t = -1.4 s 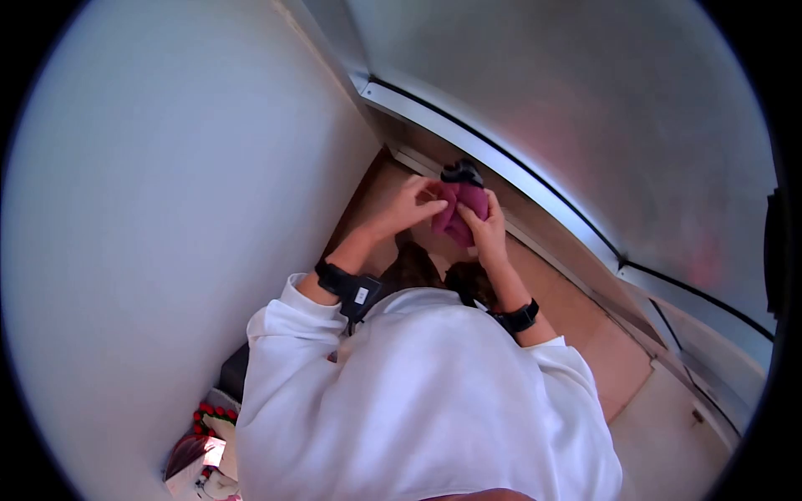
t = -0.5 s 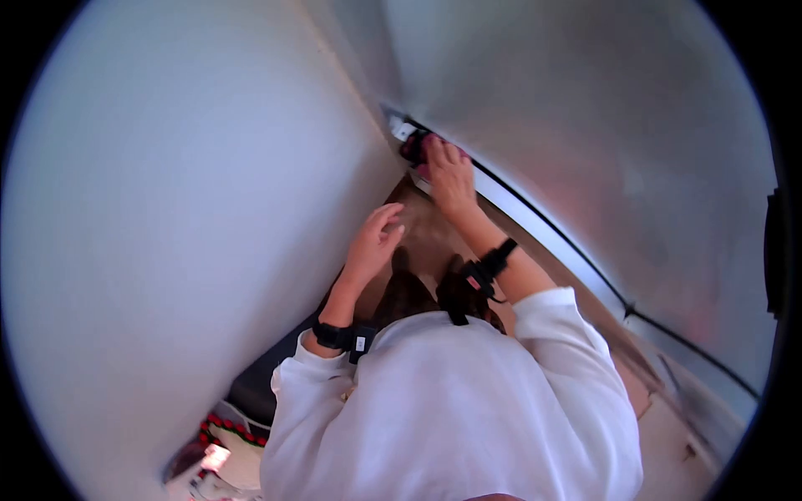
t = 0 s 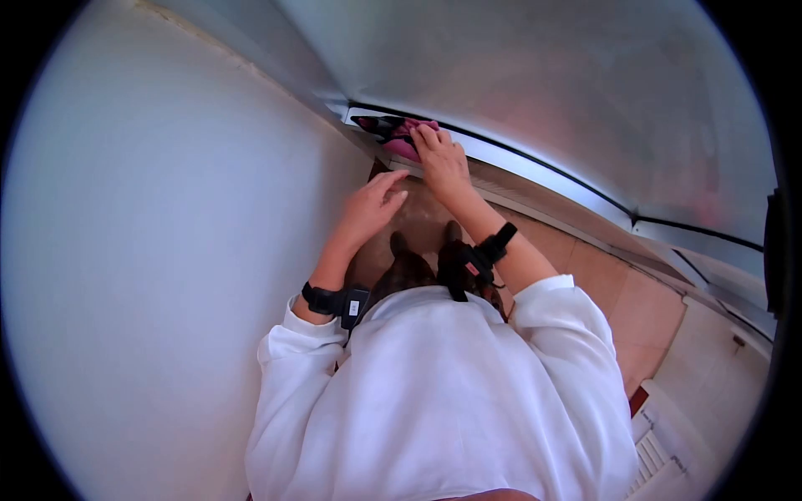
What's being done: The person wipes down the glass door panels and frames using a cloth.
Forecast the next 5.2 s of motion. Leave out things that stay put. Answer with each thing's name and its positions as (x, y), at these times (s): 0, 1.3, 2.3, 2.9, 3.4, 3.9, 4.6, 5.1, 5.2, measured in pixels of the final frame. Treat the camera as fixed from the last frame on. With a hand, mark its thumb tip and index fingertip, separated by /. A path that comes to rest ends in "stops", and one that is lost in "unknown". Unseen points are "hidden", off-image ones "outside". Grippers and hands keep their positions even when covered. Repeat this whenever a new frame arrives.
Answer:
pink cloth with black trim: (399, 135) (573, 227) hidden hidden (681, 250) (761, 288) (631, 267) (588, 234) (664, 244)
left hand: (402, 193)/(404, 171) (560, 246)/(569, 213) (497, 194)/(529, 199) (494, 203)/(532, 204) (497, 204)/(531, 203) (500, 198)/(530, 195) (503, 201)/(538, 196) (513, 266)/(521, 215) (495, 265)/(508, 219)
right hand: (420, 153)/(415, 131) (535, 251)/(582, 221) unknown

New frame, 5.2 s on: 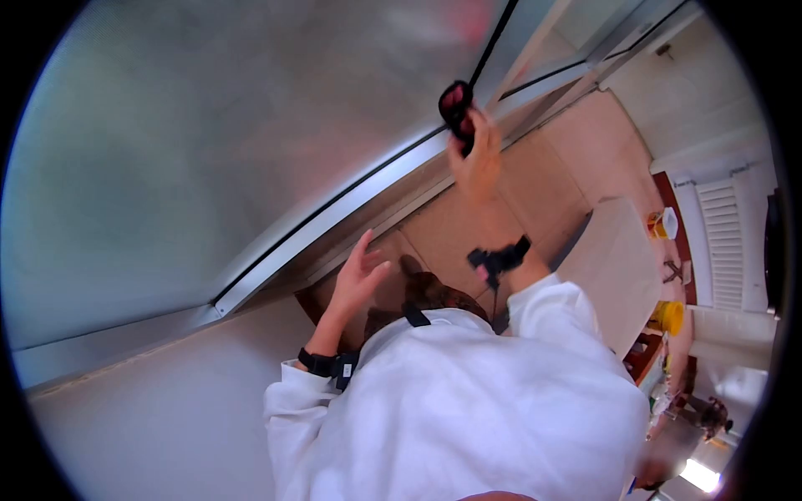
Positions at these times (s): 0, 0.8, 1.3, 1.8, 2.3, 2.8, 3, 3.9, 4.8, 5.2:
pink cloth with black trim: (459, 115) (361, 218) (299, 287) (165, 331) hidden (100, 388) (125, 367) (108, 293) (402, 101) (263, 165)
left hand: (387, 265)/(368, 231) (344, 250)/(328, 228) (299, 297)/(304, 283) (269, 425)/(245, 416) (379, 430)/(364, 419) (338, 394)/(327, 384) (342, 386)/(332, 376) (330, 360)/(325, 348) (345, 285)/(344, 276) (336, 306)/(333, 296)
right hand: (453, 135)/(468, 111) (371, 198)/(349, 195) (324, 290)/(299, 261) (183, 333)/(157, 310) unknown

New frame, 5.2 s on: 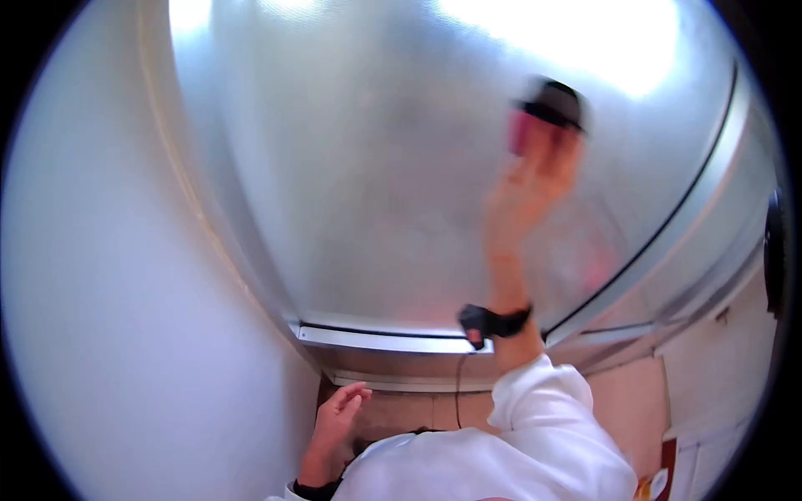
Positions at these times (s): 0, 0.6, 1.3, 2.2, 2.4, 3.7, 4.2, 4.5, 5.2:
pink cloth with black trim: (546, 118) (361, 217) (632, 245) (302, 284) (399, 279) (364, 247) (402, 249) (559, 263) (572, 286)
left hand: (362, 400)/(367, 387) (387, 398)/(393, 385) (398, 384)/(402, 373) (325, 399)/(328, 389) (357, 390)/(360, 379) (413, 436)/(409, 414) (414, 416)/(408, 378) (549, 375)/(524, 336) (546, 363)/(532, 339)
right hand: (519, 158)/(544, 125) (393, 246)/(361, 235) (614, 244)/(636, 240) (323, 293)/(302, 285) (410, 292)/(398, 283) (387, 268)/(363, 239) (435, 272)/(406, 256) (576, 293)/(566, 280) (571, 280)/(578, 271)

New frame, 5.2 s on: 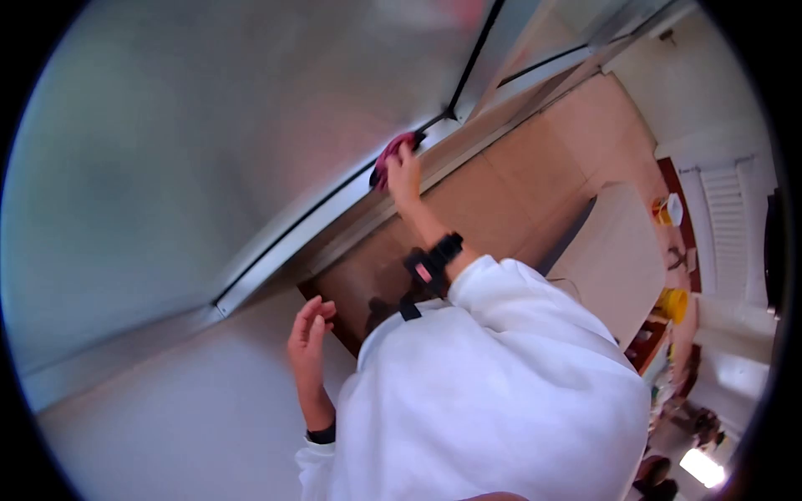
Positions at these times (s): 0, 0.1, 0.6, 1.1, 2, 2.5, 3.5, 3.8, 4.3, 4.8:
pink cloth with black trim: (393, 158) (387, 159) (417, 71) (405, 103) outside hidden hidden hidden hidden hidden
left hand: (320, 317)/(321, 298) (332, 283)/(333, 267) (323, 290)/(323, 271) (326, 297)/(327, 279) (308, 310)/(307, 294) (298, 289)/(300, 268) (148, 355)/(114, 366) (151, 349)/(123, 353) (147, 355)/(121, 349) (153, 347)/(129, 339)
right hand: (387, 159)/(396, 138) (388, 154)/(393, 136) (387, 95)/(416, 64) (387, 115)/(414, 93) outside unknown

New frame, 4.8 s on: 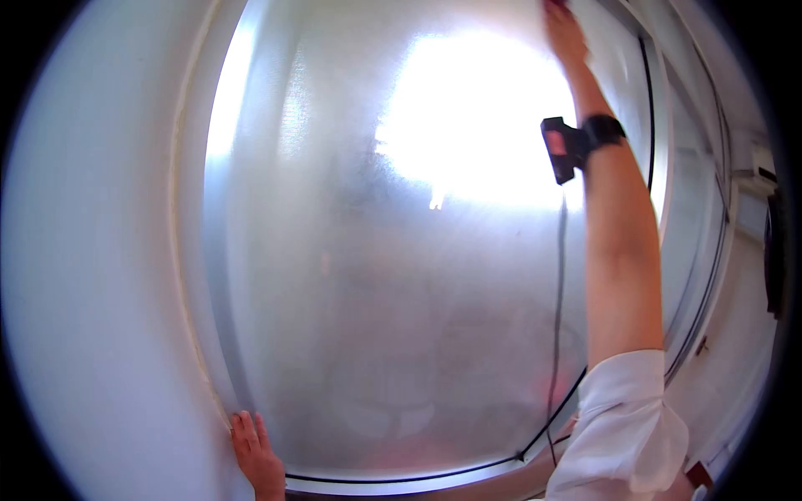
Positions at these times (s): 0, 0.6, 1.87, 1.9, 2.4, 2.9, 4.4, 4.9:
pink cloth with black trim: (555, 4) hidden (523, 471) (521, 472) (513, 483) (508, 495) (513, 460) (453, 453)
left hand: (257, 442)/(253, 416) (258, 441)/(254, 414) (508, 465)/(500, 463) (510, 467)/(504, 466) (496, 471)/(497, 475) (501, 494)/(495, 496) outside/(395, 497) outside
right hand: (544, 9)/outside (507, 27)/(501, 15) (542, 462)/(526, 458) (538, 464)/(524, 461) (533, 472)/(524, 472) (527, 481)/(518, 480) (520, 464)/(517, 457) (470, 456)/(457, 448)

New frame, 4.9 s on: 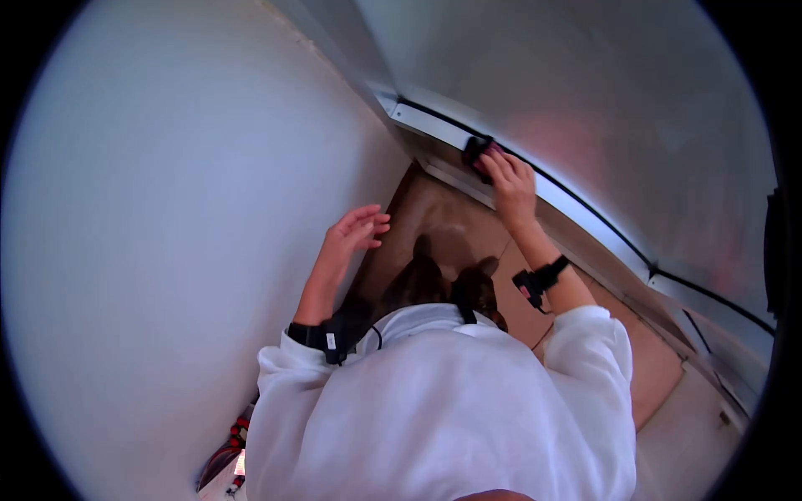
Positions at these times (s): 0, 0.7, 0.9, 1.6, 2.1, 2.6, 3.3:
pink cloth with black trim: (482, 158) (598, 252) (646, 261) (600, 298) (580, 270) (527, 232) (640, 293)
left hand: (371, 221)/(377, 208) (569, 351)/(569, 324) (614, 299)/(611, 276) (601, 301)/(598, 285) (531, 258)/(527, 243) (491, 276)/(511, 240) (605, 326)/(625, 303)
right hand: (499, 175)/(489, 155) (600, 268)/(603, 253) (651, 278)/(655, 261) (625, 290)/(610, 272) (600, 263)/(610, 250) (523, 260)/(520, 238) (627, 315)/(632, 294)

